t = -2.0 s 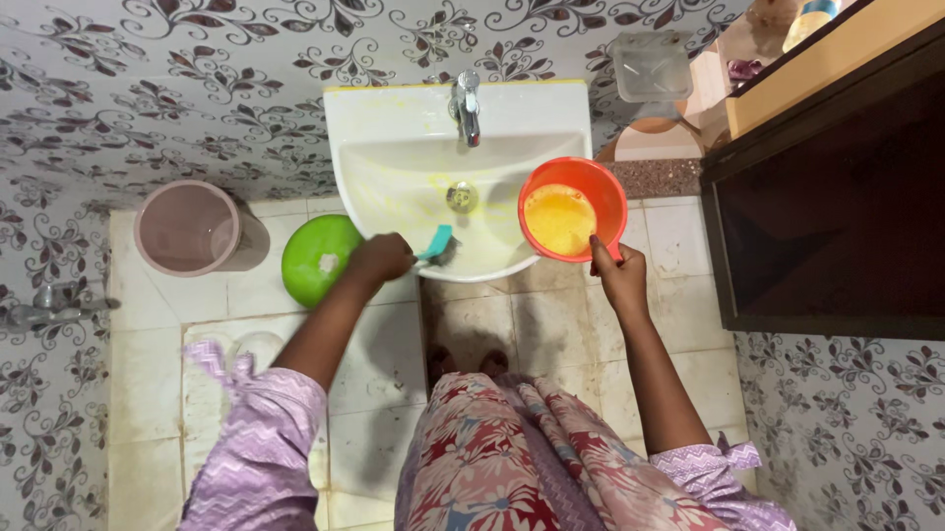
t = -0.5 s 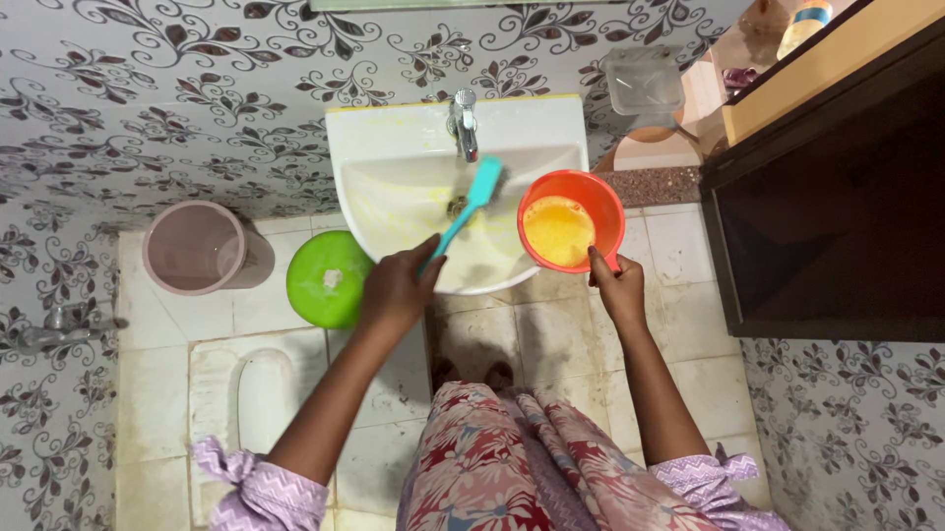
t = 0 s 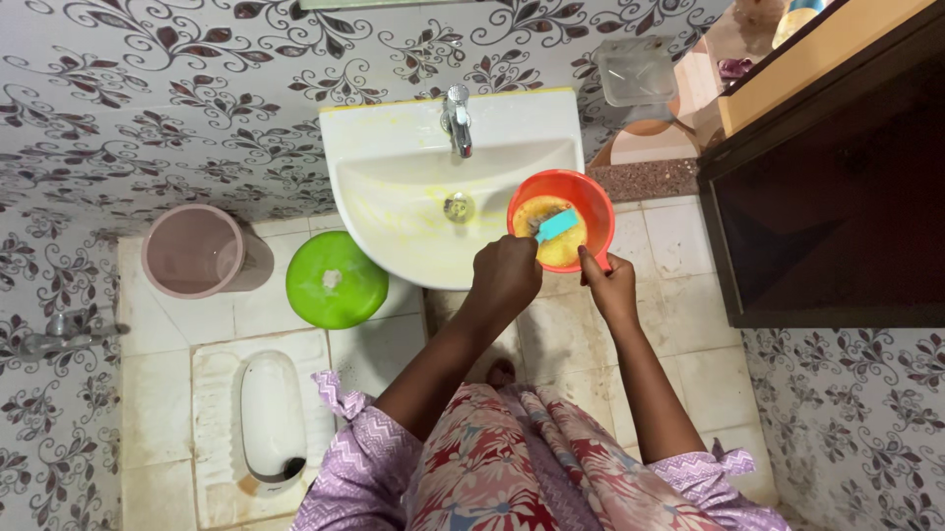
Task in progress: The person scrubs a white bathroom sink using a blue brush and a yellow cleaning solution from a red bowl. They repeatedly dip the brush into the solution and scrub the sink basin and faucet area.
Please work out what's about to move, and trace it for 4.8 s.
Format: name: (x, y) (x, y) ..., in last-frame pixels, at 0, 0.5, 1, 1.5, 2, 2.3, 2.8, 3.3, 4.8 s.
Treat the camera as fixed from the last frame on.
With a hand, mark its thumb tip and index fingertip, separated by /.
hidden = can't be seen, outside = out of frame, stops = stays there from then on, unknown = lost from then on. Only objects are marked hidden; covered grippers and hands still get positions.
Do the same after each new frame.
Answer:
turquoise scrub brush: (548, 230) (531, 232) (489, 216) (426, 262) (374, 218) (495, 266) (458, 266) (356, 194) (413, 269)
left hand: (530, 261)/(529, 258) (505, 284)/(500, 256) (460, 275)/(453, 251) (402, 279)/(406, 280) (366, 259)/(367, 261) (473, 300)/(463, 298) (432, 293)/(426, 294) (363, 244)/(362, 246) (383, 305)/(384, 303)

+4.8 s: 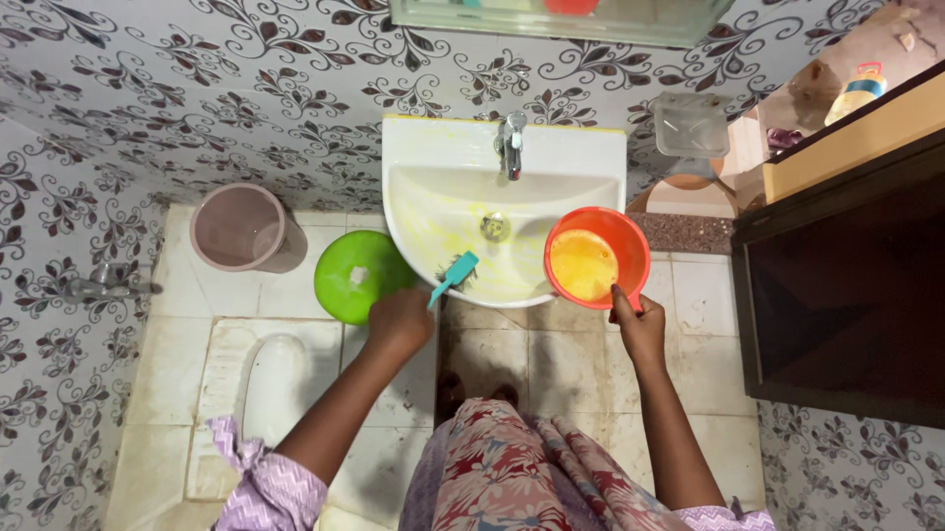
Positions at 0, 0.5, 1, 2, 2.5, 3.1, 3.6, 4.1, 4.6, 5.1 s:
turquoise scrub brush: (450, 277) (408, 264) (385, 201) (388, 237) (399, 250) (392, 229) (389, 192) (385, 234) (449, 291) (407, 212)
left hand: (416, 307)/(417, 305) (382, 311)/(380, 294) (379, 266)/(369, 244) (388, 292)/(373, 272) (393, 302)/(381, 284) (381, 274)/(380, 268) (381, 247)/(372, 229) (386, 286)/(371, 270) (439, 355)/(425, 330) (397, 263)/(396, 252)

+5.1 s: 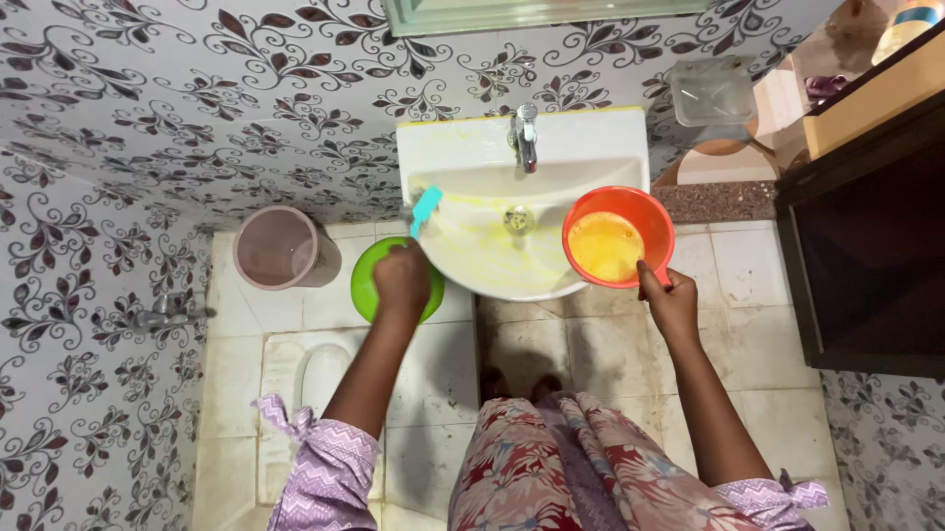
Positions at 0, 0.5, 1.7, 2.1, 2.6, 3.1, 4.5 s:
turquoise scrub brush: (421, 212) (438, 224) (434, 203) (535, 275) (546, 261) (502, 234) (569, 280)
left hand: (415, 263)/(414, 252) (431, 250)/(431, 251) (430, 241)/(430, 244) (506, 301)/(504, 303) (524, 282)/(516, 282) (497, 264)/(499, 268) (556, 295)/(545, 293)

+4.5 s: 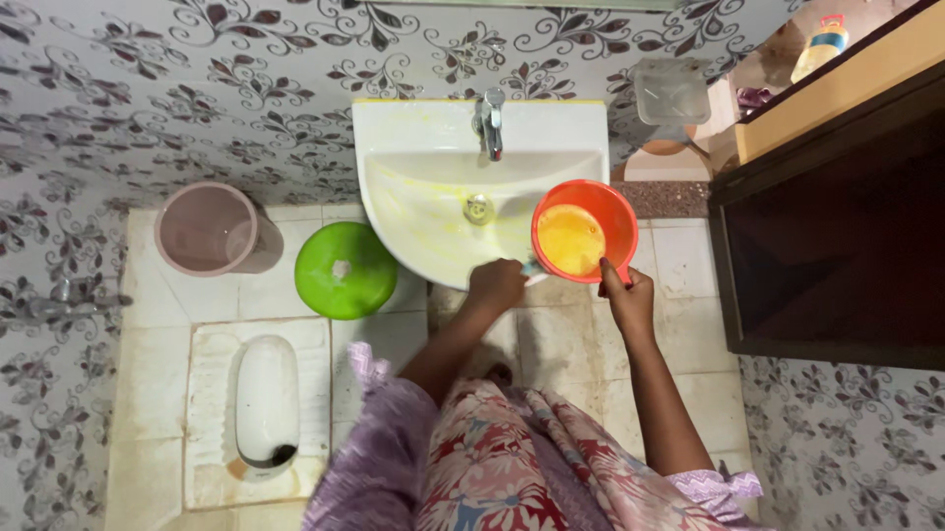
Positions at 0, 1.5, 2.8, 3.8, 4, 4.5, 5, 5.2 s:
turquoise scrub brush: (530, 268) (401, 223) (390, 202) (499, 257) (393, 184) (468, 247) (521, 259) (438, 220)
left hand: (517, 283)/(507, 281) (400, 267)/(399, 270) (387, 257)/(387, 257) (471, 281)/(467, 281) (393, 225)/(393, 227) (455, 267)/(455, 269) (502, 277)/(496, 276) (440, 238)/(440, 244)

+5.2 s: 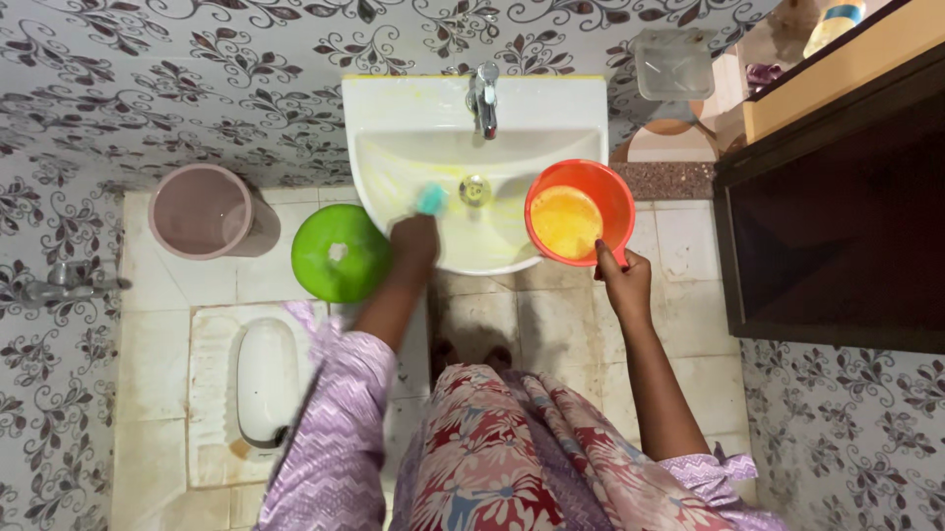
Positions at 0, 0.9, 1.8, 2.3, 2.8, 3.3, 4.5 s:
turquoise scrub brush: (428, 204) (493, 219) (476, 230) (526, 247) (490, 248) (395, 210) (374, 162)
left hand: (431, 221)/(431, 227) (481, 241)/(480, 246) (469, 256)/(468, 257) (513, 276)/(511, 276) (474, 266)/(468, 269) (402, 258)/(404, 257) (373, 210)/(373, 208)

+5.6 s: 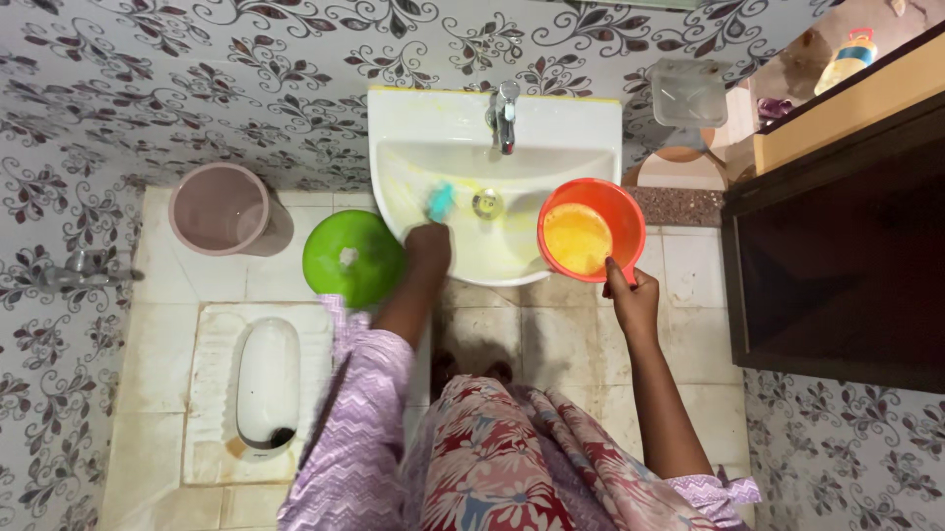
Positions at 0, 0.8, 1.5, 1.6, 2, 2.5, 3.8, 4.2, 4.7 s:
turquoise scrub brush: (439, 207) (414, 184) (413, 187) (479, 245) (401, 176) (497, 247) (450, 222) (510, 259) (398, 184)
left hand: (448, 240)/(449, 244) (417, 229)/(417, 235) (412, 235)/(413, 235) (463, 272)/(461, 274) (386, 220)/(384, 213) (478, 265)/(476, 268) (451, 242)/(450, 246) (482, 279)/(479, 280) (381, 230)/(380, 228)

